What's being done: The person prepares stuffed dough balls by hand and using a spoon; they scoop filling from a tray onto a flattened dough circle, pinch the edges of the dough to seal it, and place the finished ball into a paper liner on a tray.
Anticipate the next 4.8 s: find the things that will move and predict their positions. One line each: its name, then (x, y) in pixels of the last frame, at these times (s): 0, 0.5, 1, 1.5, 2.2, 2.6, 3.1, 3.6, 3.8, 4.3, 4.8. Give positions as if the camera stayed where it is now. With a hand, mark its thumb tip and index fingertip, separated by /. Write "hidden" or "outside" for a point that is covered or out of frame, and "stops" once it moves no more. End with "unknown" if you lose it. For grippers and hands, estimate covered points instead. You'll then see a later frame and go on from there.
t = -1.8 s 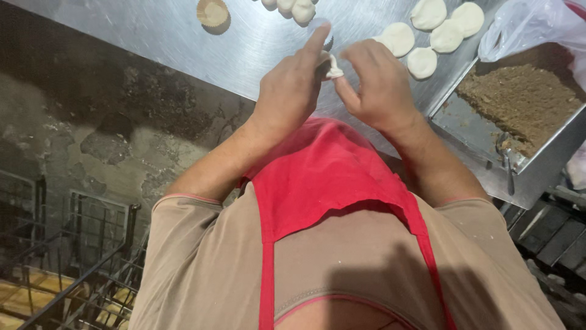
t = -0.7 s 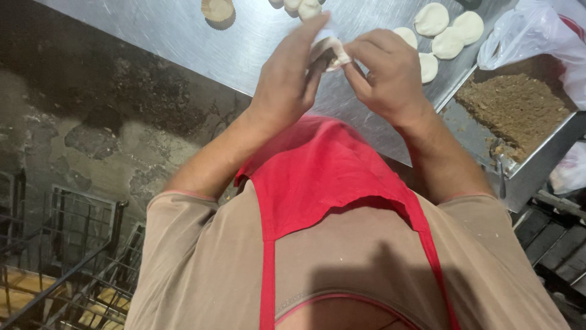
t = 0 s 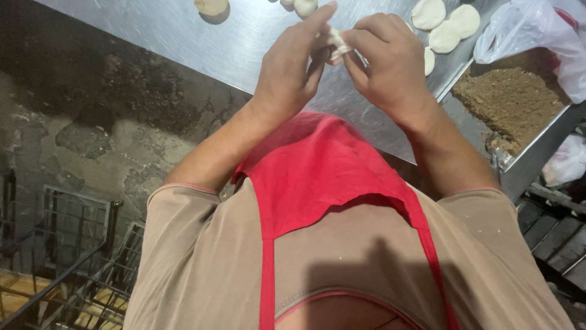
stuffed white dough bun: (336, 44) (331, 53) (326, 38) (317, 56) (323, 54) (323, 68) (321, 63) (308, 68) (311, 60) (314, 77) (316, 75)
left hand: (321, 54)/(324, 10) (321, 52)/(316, 10) (306, 46)/(304, 23) (294, 43)/(307, 40) (312, 61)/(308, 41) (320, 50)/(312, 49) (318, 76)/(311, 42) (313, 53)/(304, 51) (292, 89)/(294, 45) (317, 77)/(309, 60) (315, 105)/(308, 52)
right hand: (349, 55)/(348, 43) (341, 58)/(343, 48) (337, 48)/(336, 45) (326, 59)/(328, 48) (339, 64)/(336, 52) (333, 69)/(331, 59) (336, 68)/(332, 58) (327, 70)/(330, 54) (331, 66)/(329, 54) (333, 75)/(333, 62) (325, 79)/(331, 72)

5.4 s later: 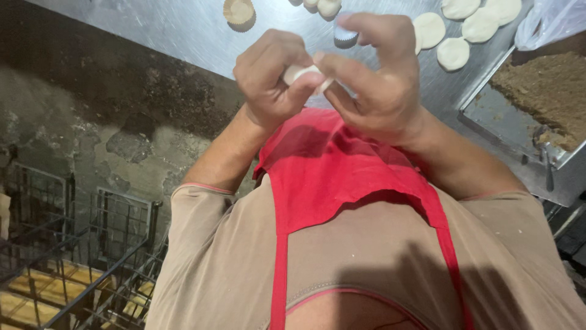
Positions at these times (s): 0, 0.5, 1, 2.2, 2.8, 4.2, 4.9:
stuffed white dough bun: (308, 77) (320, 89) (310, 100) (326, 76) (334, 58) (323, 66) hidden
stack of white paper liners: (345, 29) (345, 29) (345, 29) (329, 80) (327, 55) (310, 9) (310, 9)
left hand: (325, 73)/(305, 58) (334, 109)/(313, 67) (296, 79)/(301, 83) (323, 44)/(341, 57) (314, 29)/(324, 29) (328, 41)/(336, 41) (318, 52)/(324, 42)
right hand: (332, 76)/(326, 55) (335, 88)/(336, 69) (326, 102)/(321, 87) (332, 76)/(334, 68) (339, 60)/(343, 58) (329, 67)/(327, 56) unknown

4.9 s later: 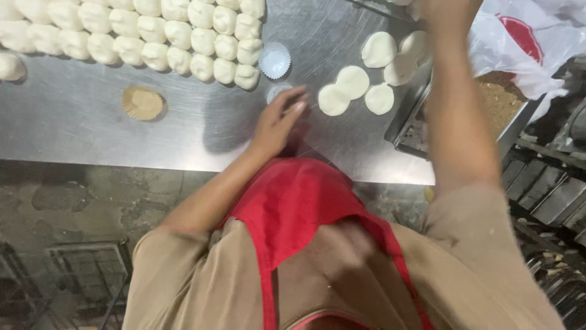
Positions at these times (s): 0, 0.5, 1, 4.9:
white dough round for a bun: (333, 100) (333, 100) (333, 100) (442, 156)
left hand: (299, 107)/(302, 92) (254, 117)/(252, 101) (328, 100)/(328, 91) (408, 155)/(412, 136)

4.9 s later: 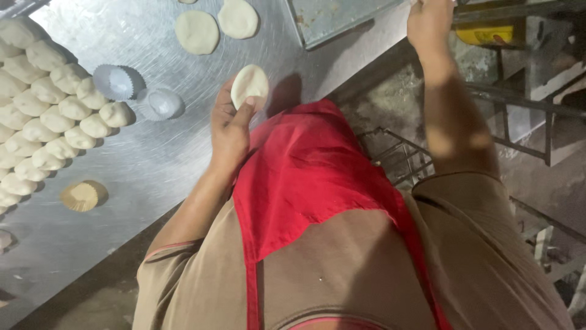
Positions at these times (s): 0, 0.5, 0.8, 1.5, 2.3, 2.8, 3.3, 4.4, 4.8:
white dough round for a bun: (249, 87) (249, 88) (257, 78) (305, 69) (318, 81) (302, 87) (310, 101) (183, 149) (164, 149)
metal spoon: hidden (403, 12) (381, 25) (369, 67) (399, 58) (361, 22) (384, 1) stops
left hand: (251, 99)/(244, 74) (246, 93)/(241, 69) (248, 77)/(252, 60) (281, 56)/(304, 53) (291, 70)/(317, 61) (302, 101)/(292, 65) (306, 120)/(302, 80) (184, 163)/(169, 131) (160, 168)/(133, 137)
right hand: (416, 0)/outside (405, 14)/outside (384, 27)/(379, 16) (378, 68)/(368, 63) (421, 61)/(405, 58) (377, 30)/(372, 25) (349, 93)/(329, 65) (203, 149)/(188, 152) (176, 142)/(152, 137)

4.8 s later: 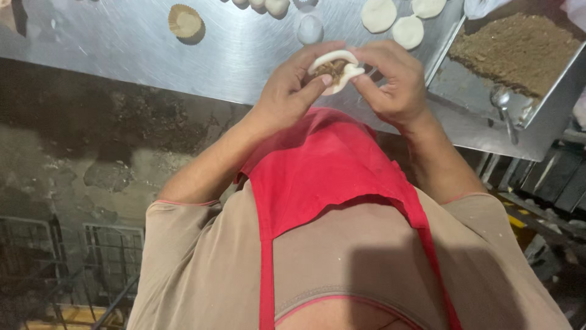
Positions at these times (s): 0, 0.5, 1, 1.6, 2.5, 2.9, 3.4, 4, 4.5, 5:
white dough round for a bun: (334, 72) (345, 53) (344, 47) (334, 50) (330, 45) (324, 41) (326, 43) (333, 22) (320, 47) (327, 46)
left hand: (327, 81)/(339, 44) (328, 63)/(338, 32) (325, 57)/(335, 10) (329, 50)/(312, 4) (319, 46)/(309, 3) (318, 42)/outside (319, 38)/outside (314, 18)/outside (304, 18)/(309, 29) (326, 30)/(315, 21)
right hand: (356, 74)/(356, 55) (360, 59)/(359, 39) (355, 53)/(353, 39) (349, 54)/(350, 44) (346, 48)/(349, 33) (335, 46)/(338, 34) (340, 48)/(340, 24) (336, 19)/(342, 18) (326, 51)/(329, 40) (339, 49)/(343, 41)

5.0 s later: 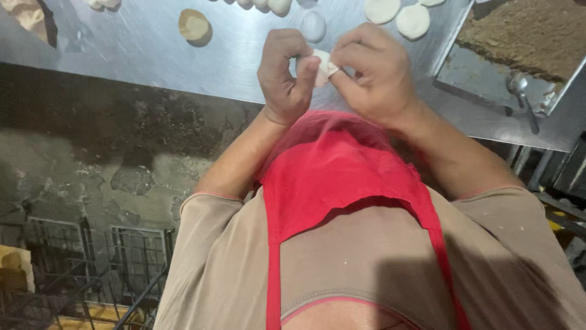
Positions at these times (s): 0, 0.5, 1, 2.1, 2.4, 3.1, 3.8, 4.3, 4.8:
white dough round for a bun: (320, 68) (315, 70) (308, 76) (302, 80) (310, 94) (337, 103) (286, 113) (266, 96) (317, 64)
left hand: (318, 55)/(308, 47) (303, 55)/(307, 50) (322, 78)/(304, 56) (286, 140)/(287, 58) (311, 132)/(304, 71) (348, 163)/(319, 80) (307, 164)/(274, 98) (263, 86)/(268, 84) (257, 74)/(260, 56)
right hand: (333, 70)/(336, 62) (334, 74)/(327, 54) (330, 78)/(331, 71) (323, 85)/(316, 69) (336, 96)/(332, 81) (353, 102)/(347, 88) (297, 109)/(294, 106) (282, 98)/(273, 84) (336, 70)/(331, 58)

